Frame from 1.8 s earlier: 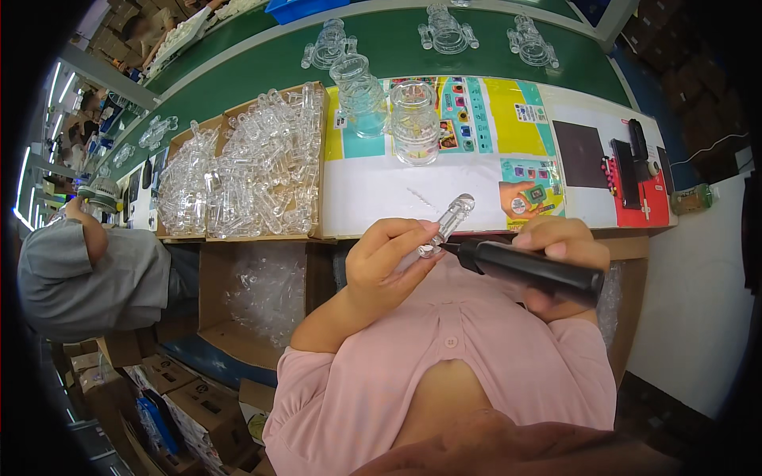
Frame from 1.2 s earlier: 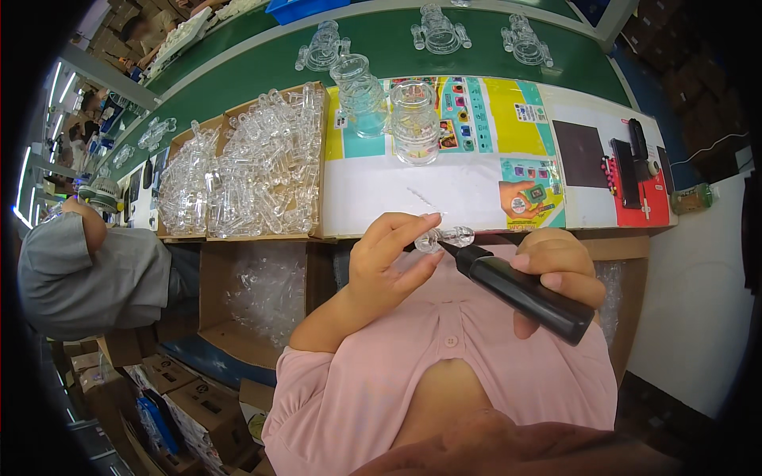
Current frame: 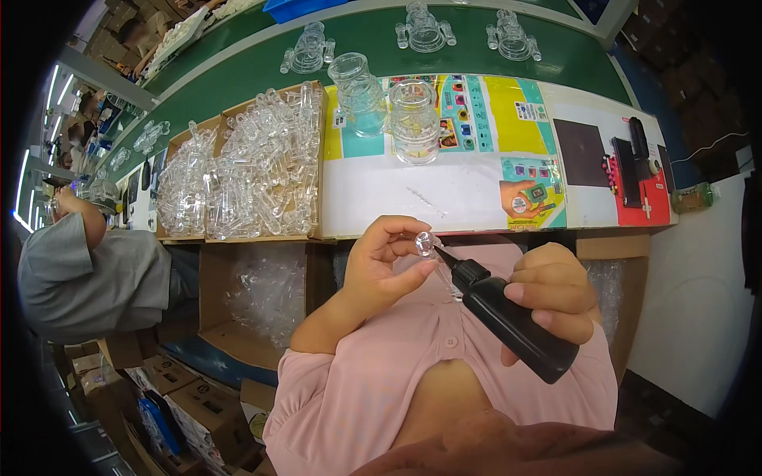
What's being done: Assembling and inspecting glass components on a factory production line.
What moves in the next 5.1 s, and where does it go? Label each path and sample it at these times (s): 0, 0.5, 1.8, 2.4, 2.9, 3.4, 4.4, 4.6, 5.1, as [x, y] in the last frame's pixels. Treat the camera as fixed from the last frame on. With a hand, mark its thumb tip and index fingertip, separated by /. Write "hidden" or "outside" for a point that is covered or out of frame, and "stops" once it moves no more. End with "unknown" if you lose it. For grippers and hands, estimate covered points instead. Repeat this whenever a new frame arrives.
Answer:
black glue bottle: [512, 320] [531, 260] [544, 178] [547, 176] [547, 188] [547, 190] [530, 240] [527, 247] [528, 239]
clear figurine arm: [442, 265] [437, 248] [378, 171] stops
clear figurine arm: hidden hidden [267, 189] [294, 180] [382, 191] [434, 205] [445, 204] stops
left hand: [431, 268]/[422, 228] [431, 260]/[421, 227] [283, 184]/[263, 185] [297, 194]/[280, 186] [392, 195]/[380, 169] [423, 217]/[423, 198] [429, 244]/[410, 219] [428, 245]/[411, 220] [421, 241]/[419, 222]
right hand: [496, 360]/[541, 316] [530, 303]/[554, 235] [560, 169]/[543, 155] [569, 164]/[552, 157] [567, 175]/[547, 169] [566, 182]/[551, 173] [551, 264]/[546, 204] [534, 289]/[536, 217] [541, 254]/[542, 201]

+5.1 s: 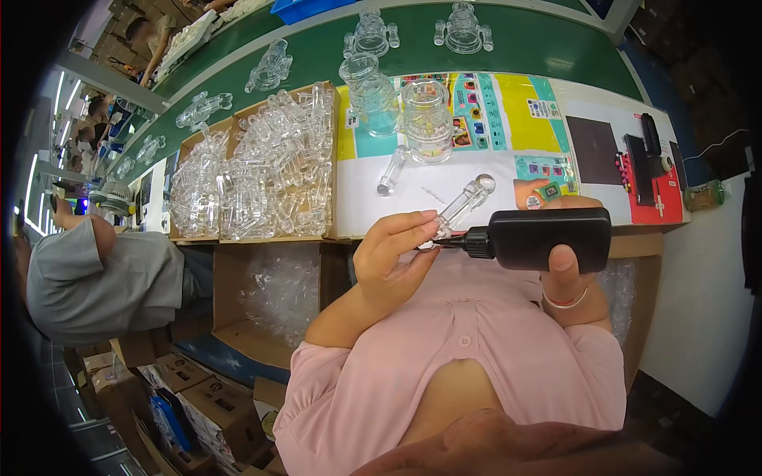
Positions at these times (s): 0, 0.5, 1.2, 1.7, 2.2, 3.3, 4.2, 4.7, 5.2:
black glue bottle: [542, 240] [530, 274] [523, 298] [505, 314] [519, 292] [568, 134] stops
clear figurine arm: [457, 211] [448, 216] [436, 242] [446, 244] [434, 227] [452, 211] [480, 164] [503, 181] [491, 208]
clear figurine body: [426, 120] [426, 120] [426, 120] [426, 120] [426, 120] [426, 120] [426, 120] [444, 142] [439, 172]
left hand: [435, 242]/[433, 223] [433, 241]/[436, 222] [436, 264]/[423, 224] [436, 260]/[416, 222] [428, 250]/[416, 232] [446, 197]/[454, 185] [443, 168]/[409, 136] [452, 204]/[408, 140] [449, 247]/[400, 167]
right hand: [555, 257]/[556, 202] [520, 301]/[542, 251] [518, 343]/[546, 290] [511, 311]/[525, 312] [517, 317]/[533, 283] [561, 137]/[573, 125] [491, 156]/[494, 134] [511, 176]/[504, 137] [489, 224]/[493, 173]

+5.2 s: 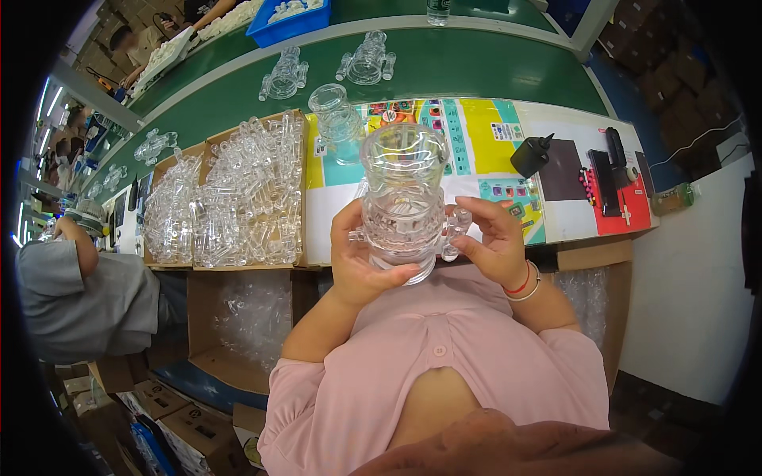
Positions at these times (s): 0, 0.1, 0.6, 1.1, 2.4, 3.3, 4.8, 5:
clear figurine arm: [358, 200] [358, 200] [358, 200] [358, 200] [387, 200] [414, 238] [417, 200] [428, 200]
clear figurine arm: [455, 233] [453, 238] hidden hidden hidden [335, 280] [346, 249] [352, 244]
clear figurine body: [404, 202] [408, 206] [456, 293] [431, 290] [307, 248] [349, 236] [347, 200] [367, 195]
left hand: [415, 272]/[366, 197] [417, 276]/[371, 202] [435, 333]/[430, 251] [426, 332]/[413, 268] [336, 280]/[299, 247] [365, 282]/[336, 225] [357, 240]/[331, 189] [363, 234]/[335, 180]
right hand: [453, 248]/[456, 200] [450, 253]/[456, 206] [496, 274]/[457, 212] [441, 271]/[401, 229] [368, 188]/[377, 164] [418, 240]/[406, 202] [453, 191]/[428, 168] [435, 222]/[419, 190]

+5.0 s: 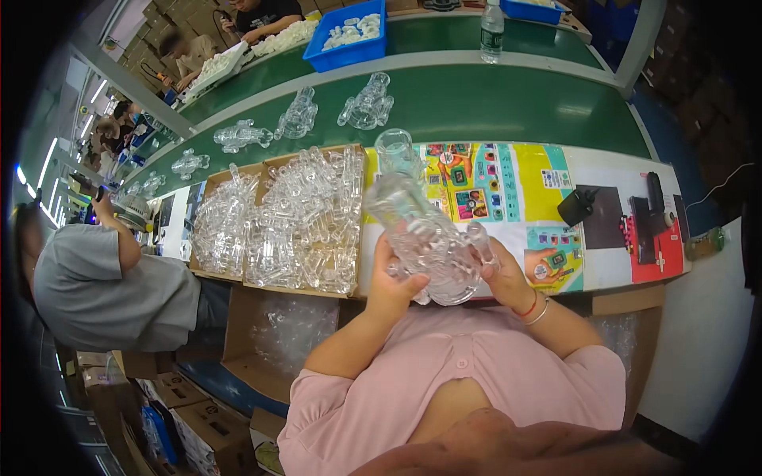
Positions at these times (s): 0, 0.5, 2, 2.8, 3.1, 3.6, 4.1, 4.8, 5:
clear figurine arm: [481, 248] [532, 111] [515, 103] stops
clear figurine arm: [407, 281] [487, 120] [473, 101] stops
clear figurine body: [426, 238] [505, 102] [491, 96] stops
clear figurine with arms: hidden hidden [306, 204] [643, 121] [594, 107] [558, 113] stops
clear figurine arm: hidden hidden hidden hidden hidden hidden [217, 249] [425, 242] [456, 243]
left hand: [423, 278]/[397, 220] [270, 257]/[260, 245] [296, 269]/[298, 262] [494, 342]/[519, 344] [319, 272]/[311, 287] [228, 257]/[225, 262] [225, 247]/[220, 255] [411, 261]/[407, 235] [440, 262]/[437, 234]
right hand: [485, 268]/[472, 235] [530, 110]/[524, 119] [411, 311]/[401, 258] [648, 149]/[647, 136] [612, 119]/[610, 109] [623, 148]/[619, 125] [634, 222]/[638, 208] [583, 223]/[602, 199] [562, 215]/[570, 201]

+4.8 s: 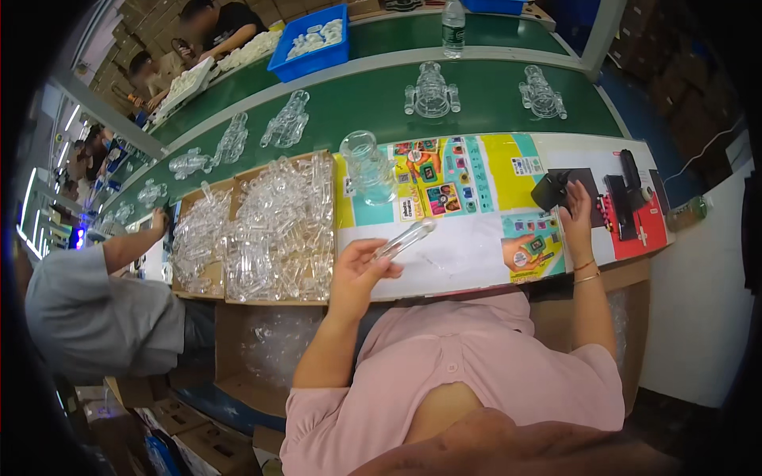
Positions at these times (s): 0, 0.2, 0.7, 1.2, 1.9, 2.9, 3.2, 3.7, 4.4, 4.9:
black glue bottle: [551, 190] [546, 191] [537, 216] [535, 198] [489, 287] [500, 296] [494, 326] [502, 335] [496, 343] [508, 300]
clear figurine arm: [400, 243] [431, 241] [430, 249] [437, 254] [436, 264] [432, 267] [420, 275] [435, 304] [426, 298] [421, 285]
left hand: [388, 262]/[382, 237] [417, 261]/[411, 233] [418, 268]/[408, 239] [428, 282]/[410, 257] [427, 295]/[411, 272] [426, 295]/[412, 276] [422, 292]/[412, 273] [426, 305]/[409, 268] [422, 302]/[403, 273] [423, 297]/[402, 273]
right hand: [560, 207]/[576, 182] [538, 201]/[544, 187] [537, 245]/[548, 196] [576, 176]/[556, 174] [523, 276]/[510, 239] [520, 288]/[518, 250] [490, 336]/[506, 298] [499, 358]/[519, 315] [493, 369]/[510, 334] [518, 310]/[518, 265]

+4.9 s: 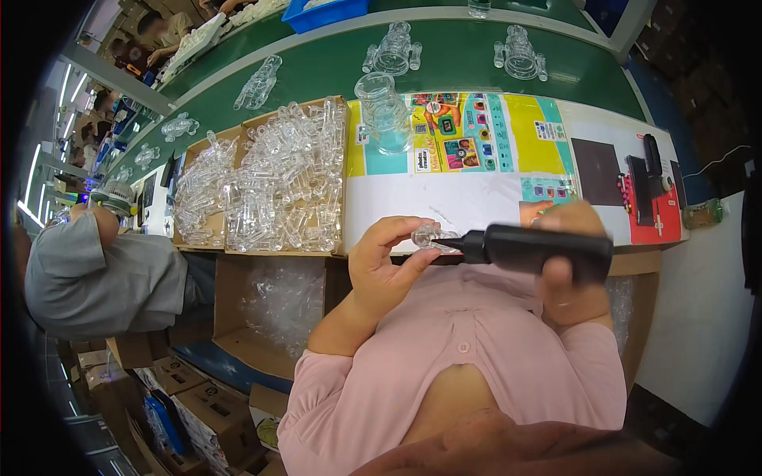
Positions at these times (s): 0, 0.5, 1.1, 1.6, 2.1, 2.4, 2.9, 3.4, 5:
black glue bottle: [539, 252] [536, 175] [554, 171] [550, 177] [551, 182] [566, 186] [566, 183] [564, 185] [550, 221]
clear figurine arm: [433, 237] [424, 187] [409, 173] stops
clear figurine arm: hidden hidden hidden [243, 208] [389, 219] [418, 217] [417, 218] [417, 223] [450, 206]
left hand: [433, 252]/[413, 223] [438, 189]/[428, 170] [358, 196]/[346, 182] [247, 217]/[236, 211] [377, 230]/[367, 209] [406, 231]/[396, 210] [405, 218]/[394, 193] [417, 213]/[416, 191] [441, 240]/[417, 215]
right hand: [540, 273]/[544, 222] [559, 162]/[541, 159] [598, 177]/[559, 152] [578, 177]/[552, 146] [578, 171]/[553, 149] [601, 191]/[573, 153] [591, 193]/[566, 151] [586, 174]/[565, 163] [585, 228]/[568, 183]

